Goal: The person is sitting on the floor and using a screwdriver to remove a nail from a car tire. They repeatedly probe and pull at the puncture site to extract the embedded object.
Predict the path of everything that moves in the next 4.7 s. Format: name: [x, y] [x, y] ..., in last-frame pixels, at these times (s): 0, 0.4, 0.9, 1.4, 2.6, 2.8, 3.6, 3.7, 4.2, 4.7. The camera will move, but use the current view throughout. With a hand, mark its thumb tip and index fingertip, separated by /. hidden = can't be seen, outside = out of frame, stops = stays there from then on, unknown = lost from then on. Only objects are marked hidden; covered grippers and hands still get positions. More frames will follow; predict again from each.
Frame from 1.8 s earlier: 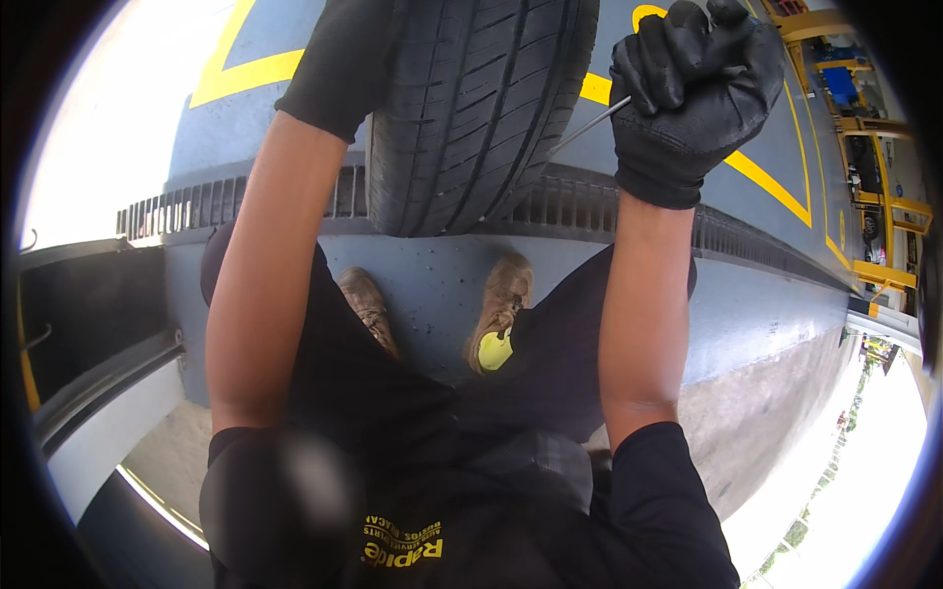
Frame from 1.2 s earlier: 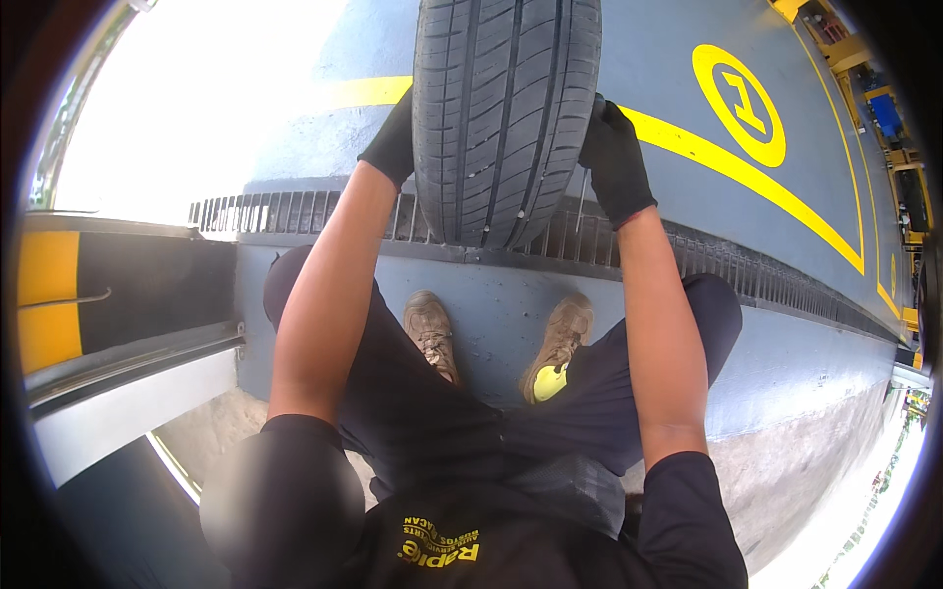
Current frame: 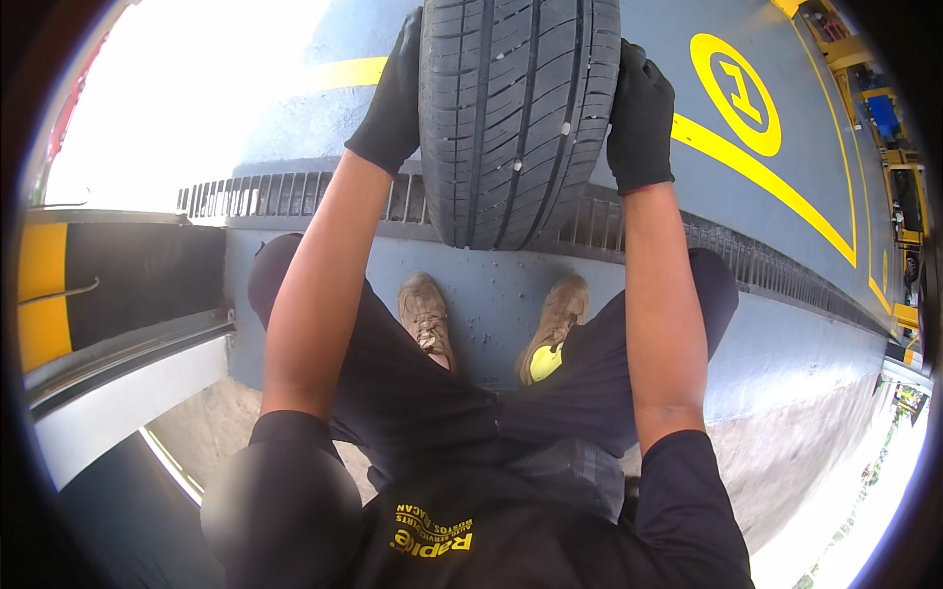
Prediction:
black car tire: [516, 110] [498, 82] [521, 74] [519, 71] [520, 69] [517, 69] [512, 69] [520, 66] [518, 68] [511, 72]
blue and gray screwdriver: hidden [630, 111] [765, 82] [731, 61] [735, 70] [730, 67] [644, 77] [649, 68] [718, 71] [718, 72]
left hand: [460, 49]/[453, 8] [433, 54]/[428, 17] [452, 79]/[467, 27] [457, 78]/[464, 27] [445, 25]/[462, 26] [443, 21]/[463, 30] [443, 31]/[449, 16] [449, 17]/[458, 16] [465, 44]/[448, 11] [444, 40]/[444, 20]
right hand: [600, 70]/[600, 51] [654, 22]/[636, 32] unknown

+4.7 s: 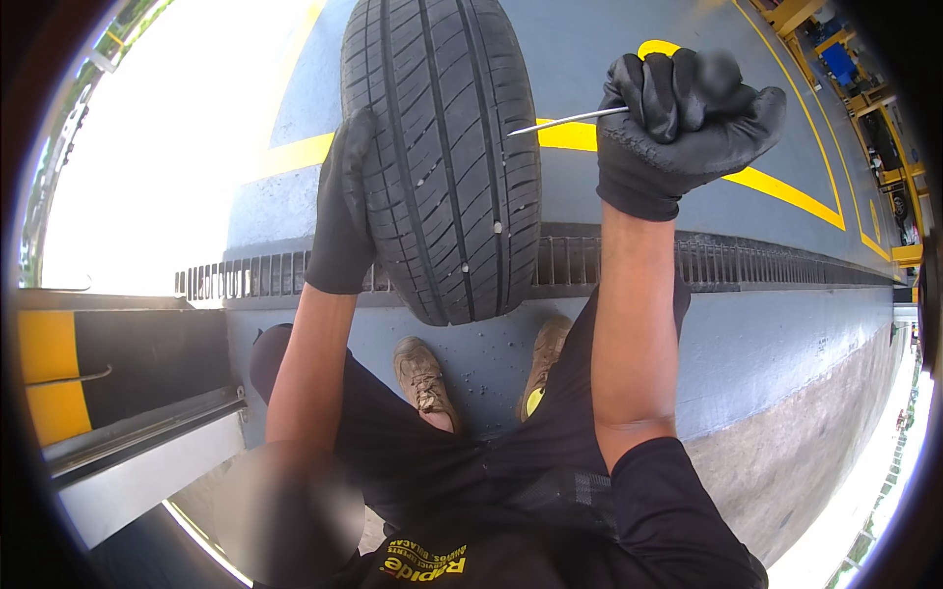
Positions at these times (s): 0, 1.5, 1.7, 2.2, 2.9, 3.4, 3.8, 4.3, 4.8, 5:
black car tire: [442, 153] [470, 178] [477, 179] [450, 168] [451, 167] [451, 171] [450, 168] [448, 140] [425, 139] [412, 142]
blue and gray screwdriver: [628, 109] hidden hidden [556, 153] [609, 102] [564, 122] [552, 118] [532, 26] [506, 9] [515, 30]
left hand: [372, 140]/[375, 111] [404, 149]/[409, 119] [411, 153]/[418, 120] [378, 143]/[381, 115] [390, 158]/[377, 112] [361, 135]/[388, 117] [360, 141]/[375, 118] [401, 144]/[386, 106] [403, 120]/[410, 105] [396, 118]/[400, 100]
right hand: [780, 98]/[716, 93] outside outside [616, 24]/[580, 40] [727, 42]/[700, 36] [689, 29]/[669, 47] [615, 30]/[601, 51] outside outside outside

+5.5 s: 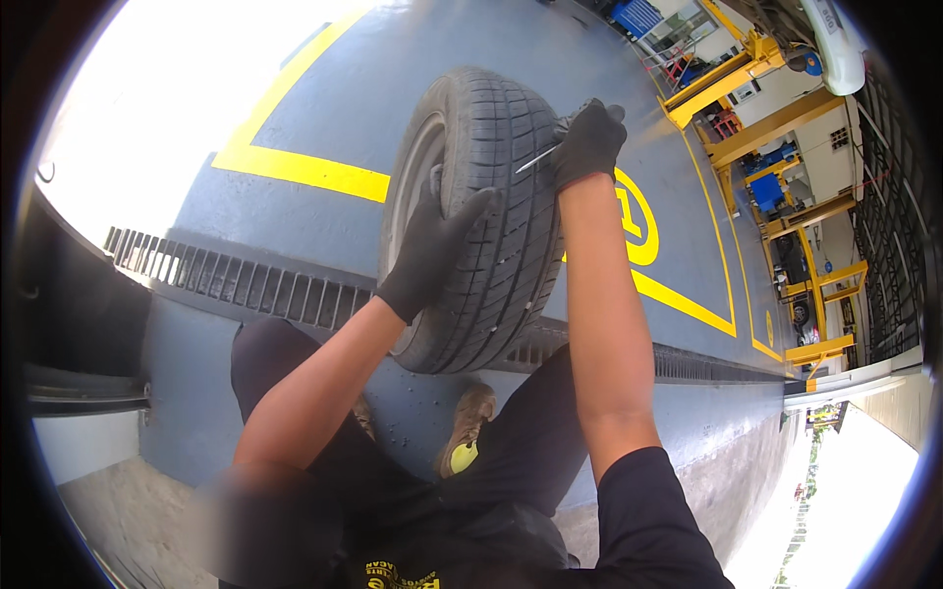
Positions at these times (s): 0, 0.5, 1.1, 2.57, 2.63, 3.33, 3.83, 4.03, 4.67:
blue and gray screwdriver: [558, 147] [578, 150] [574, 145] [575, 202] [575, 203] [586, 197] [586, 207] [560, 200] [547, 208]
left hand: [493, 197]/[459, 174] [493, 197]/[473, 176] [496, 197]/[472, 177] [487, 197]/[469, 172] [490, 195]/[463, 169] [474, 207]/[472, 175] [472, 198]/[471, 174] [463, 205]/[472, 175] [476, 201]/[472, 175]
right hand: [590, 104]/[588, 109] [640, 113]/[629, 124] [632, 96]/[625, 110] [657, 156]/[644, 165] [658, 161]/[644, 170] [658, 160]/[645, 173] [675, 170]/[655, 181] [623, 143]/[614, 154] [626, 157]/[611, 171]

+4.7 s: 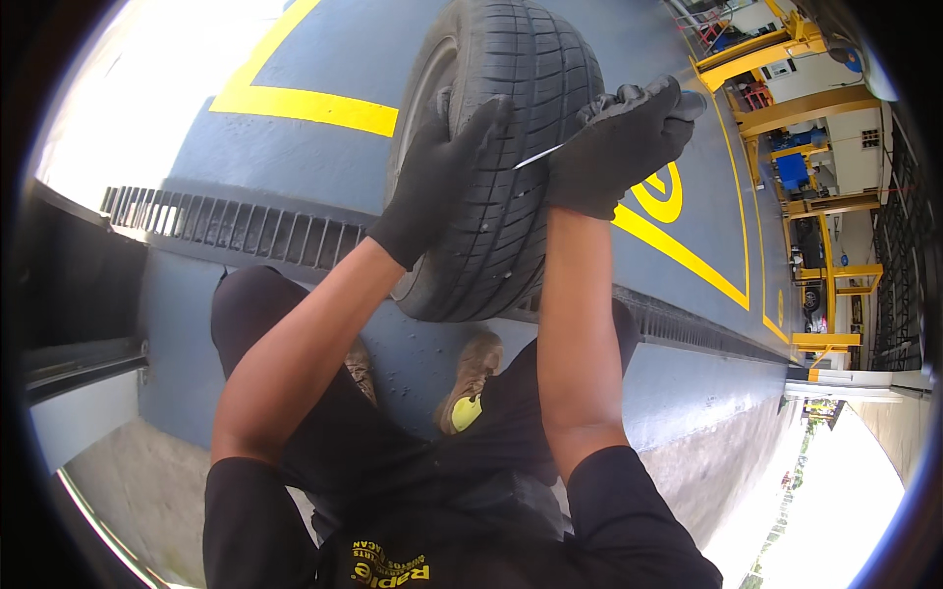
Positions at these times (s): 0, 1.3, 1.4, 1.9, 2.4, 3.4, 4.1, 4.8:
black car tire: [498, 155] [512, 165] [513, 165] [512, 166] [514, 170] [520, 175] [507, 185] [520, 225]
blue and gray screwdriver: [575, 141] [622, 185] [623, 187] [621, 176] [609, 184] [618, 209] [600, 200] [620, 202]
left hand: [492, 127]/[488, 99] [484, 126]/[488, 95] [492, 131]/[492, 94] [496, 119]/[490, 100] [491, 127]/[491, 104] [474, 145]/[493, 105] [465, 119]/[478, 102] [453, 90]/[480, 53]
right hand: [670, 95]/[652, 108] [754, 203]/[722, 159] [751, 199]/[720, 166] [734, 168]/[703, 151] [700, 168]/[674, 148] [730, 188]/[700, 176] [692, 174]/[666, 167] [713, 166]/[693, 171]

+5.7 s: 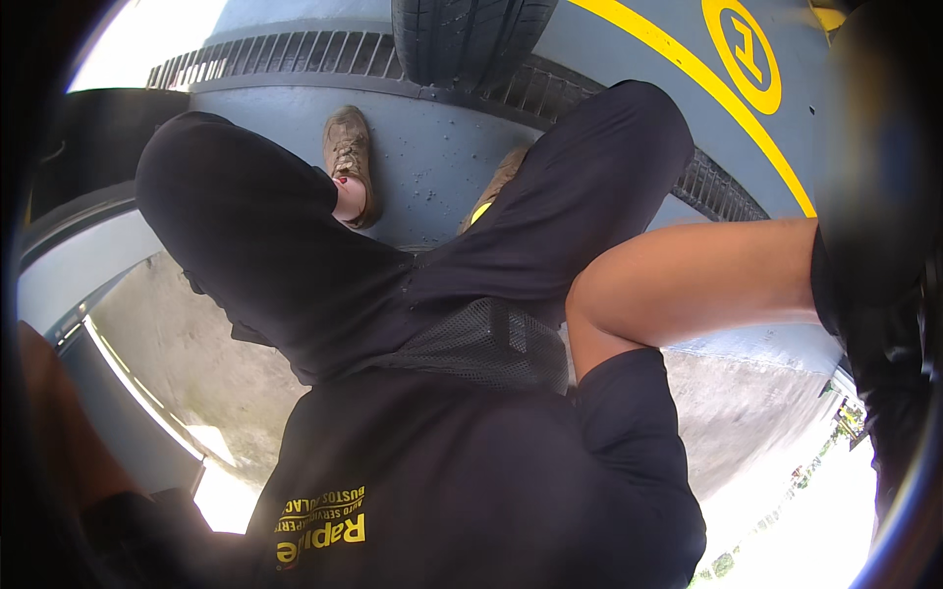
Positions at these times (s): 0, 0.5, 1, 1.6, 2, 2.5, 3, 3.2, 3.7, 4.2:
black car tire: [469, 32] [469, 32] [469, 32] outside outside outside outside outside outside outside
blue and gray screwdriver: outside [840, 99] hidden hidden hidden hidden hidden hidden outside outside
left hand: [390, 277]/[386, 262] [359, 231]/[357, 219] unknown

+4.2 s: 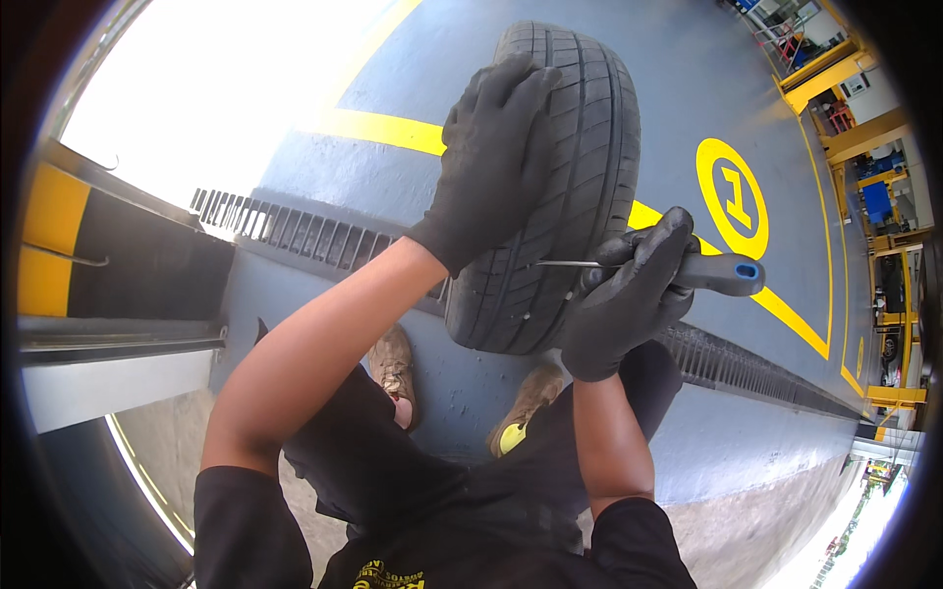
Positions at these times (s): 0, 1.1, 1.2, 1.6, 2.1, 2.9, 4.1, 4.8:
black car tire: [548, 188] [555, 197] [557, 197] [545, 196] [536, 196] [544, 202] [538, 210] [542, 213]
blue and gray screwdriver: [637, 267] [637, 289] [602, 309] [555, 343] [583, 306] [581, 334] [623, 237] [516, 372]
left hand: [540, 120]/[553, 76] [546, 117]/[563, 76] [549, 115]/[565, 76] [557, 127]/[562, 81] [553, 107]/[550, 65] [558, 108]/[556, 63] [546, 102]/[546, 58] [558, 96]/[552, 59]
right hand: [676, 214]/[650, 235] [683, 255]/[672, 237] [640, 279]/[660, 270] [541, 359]/[547, 335] [547, 304]/[556, 276] [613, 296]/[599, 311] [652, 211]/[637, 191] [505, 393]/[505, 340]

